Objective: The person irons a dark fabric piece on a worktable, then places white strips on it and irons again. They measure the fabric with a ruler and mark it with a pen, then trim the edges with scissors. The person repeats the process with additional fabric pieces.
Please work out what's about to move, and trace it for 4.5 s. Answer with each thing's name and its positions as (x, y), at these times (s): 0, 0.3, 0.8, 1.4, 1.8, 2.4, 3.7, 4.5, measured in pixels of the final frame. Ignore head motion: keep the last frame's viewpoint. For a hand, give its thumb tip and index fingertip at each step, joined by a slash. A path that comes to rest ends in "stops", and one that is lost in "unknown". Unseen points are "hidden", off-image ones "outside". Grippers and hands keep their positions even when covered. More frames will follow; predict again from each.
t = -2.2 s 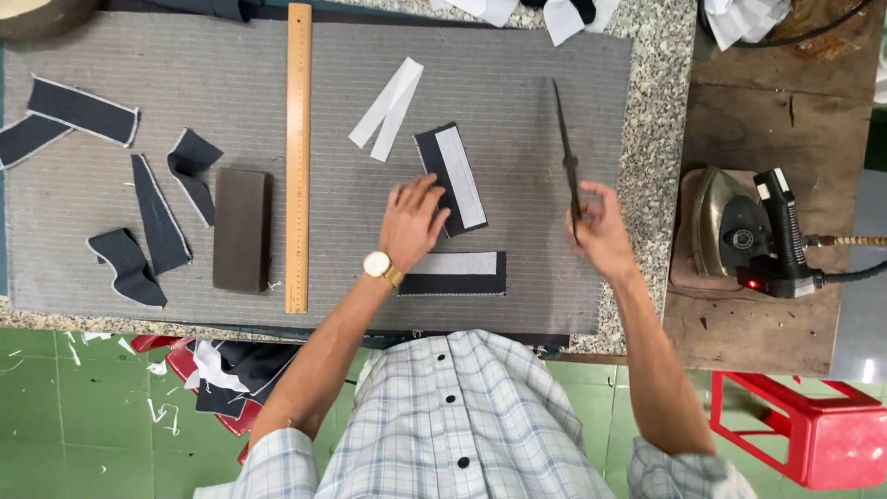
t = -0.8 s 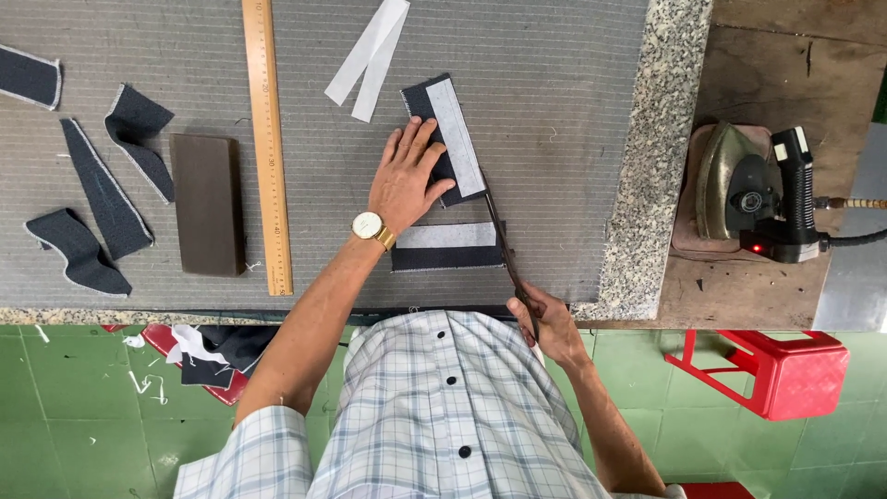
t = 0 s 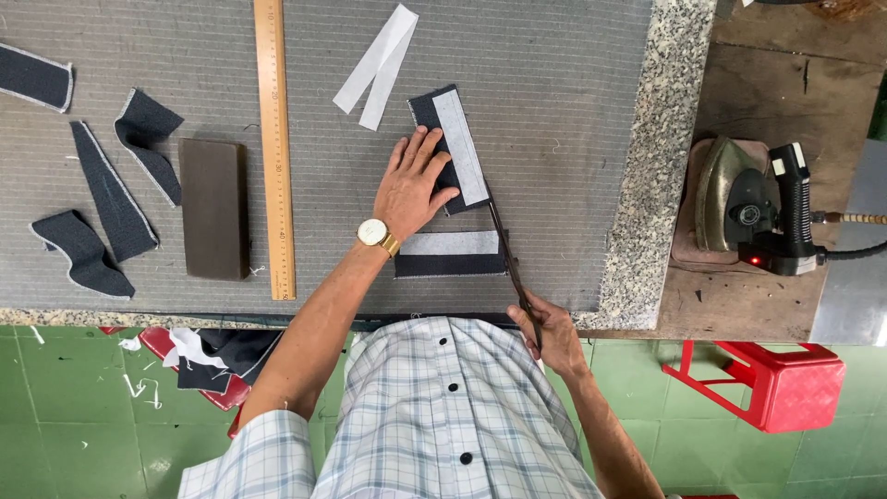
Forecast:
large metal scissors: (509, 259) (508, 259) (504, 246) (501, 247) (497, 242) (496, 234) (487, 211) (484, 200)
left hand: (461, 189)/(447, 156) (462, 190)/(448, 156) (461, 191)/(448, 156) (456, 174)/(446, 154) (450, 171)/(440, 154) stops
right hand: (508, 311)/(514, 289) (509, 310)/(511, 291) (503, 294)/(506, 275) (502, 293)/(505, 276) (498, 286)/(500, 270) (492, 270)/(495, 258) (484, 252)/(487, 244) (475, 236)/(478, 229)

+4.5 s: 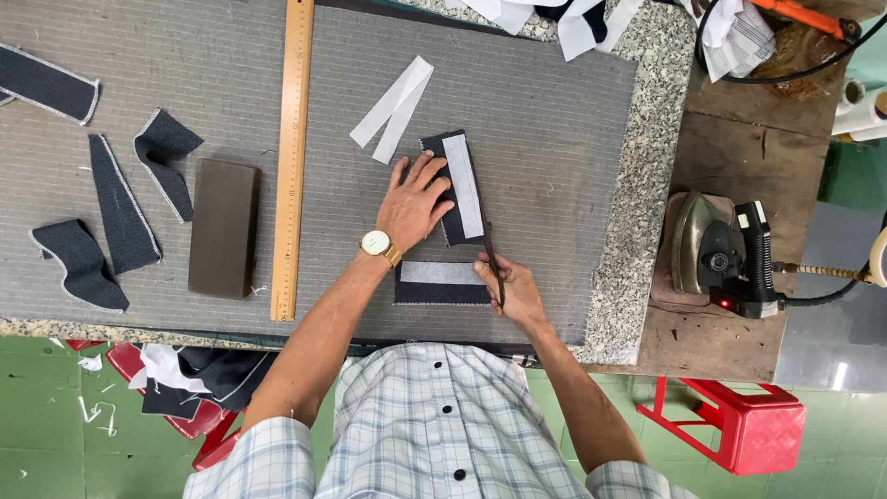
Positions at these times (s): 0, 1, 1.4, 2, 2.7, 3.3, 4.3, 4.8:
large metal scissors: (488, 233) (499, 220) (592, 266) (586, 247) (552, 186) stops
dark fabric rectangle with white facing: (455, 187) (454, 186) (451, 186) (451, 186) (451, 186) (451, 186) (453, 147) (456, 167)
dark fabric rectangle with white facing: (443, 283) (443, 283) (443, 283) (449, 290) (449, 295) (423, 284) (370, 190) (370, 190)
long dark fabric strip: (79, 265) (79, 265) (79, 265) (79, 265) (79, 265) (67, 253) (237, 221) (469, 263)
thin dark fabric sliver: hidden (491, 200) (507, 164) hidden hidden hidden hidden hidden
left hand: (455, 203)/(446, 188) (454, 202)/(445, 187) (506, 226)/(498, 204) (481, 289)/(476, 273) (429, 283)/(427, 268) (79, 263)/(30, 275) (227, 198)/(221, 185) (438, 294)/(446, 287)
right hand: (476, 266)/(479, 260) (486, 238)/(481, 248) (568, 298)/(565, 288) (561, 291)/(582, 278) (547, 250)/(566, 215) (442, 291)/(449, 263) (438, 197)/(454, 161) (519, 246)/(528, 228)

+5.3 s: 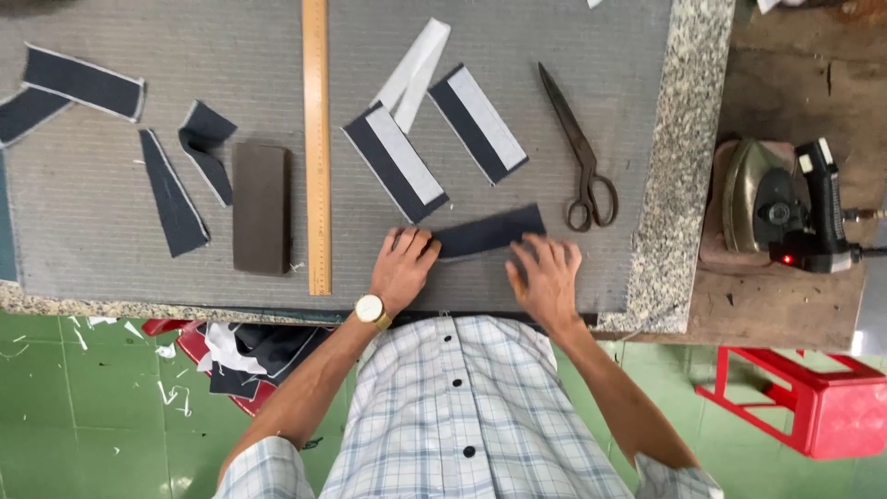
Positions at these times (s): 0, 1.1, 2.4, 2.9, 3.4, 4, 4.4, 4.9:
dark fabric rectangle with white facing: (395, 162) (342, 151) (343, 143) stops
white interfacing strip: (409, 65) (396, 79) (488, 240) (471, 242) stops
left hand: (431, 250)/(438, 242) (375, 217)/(358, 185) (464, 291)/(454, 265) (487, 282)/(469, 248) (484, 280)/(469, 242) (474, 281)/(457, 244) (451, 279)/(431, 244) (449, 278)/(431, 243)
right hand: (508, 262)/(513, 246) (415, 70)/(401, 58) (515, 248)/(507, 240) (505, 224)/(504, 210) (587, 186)/(608, 155) (504, 273)/(501, 244) stops

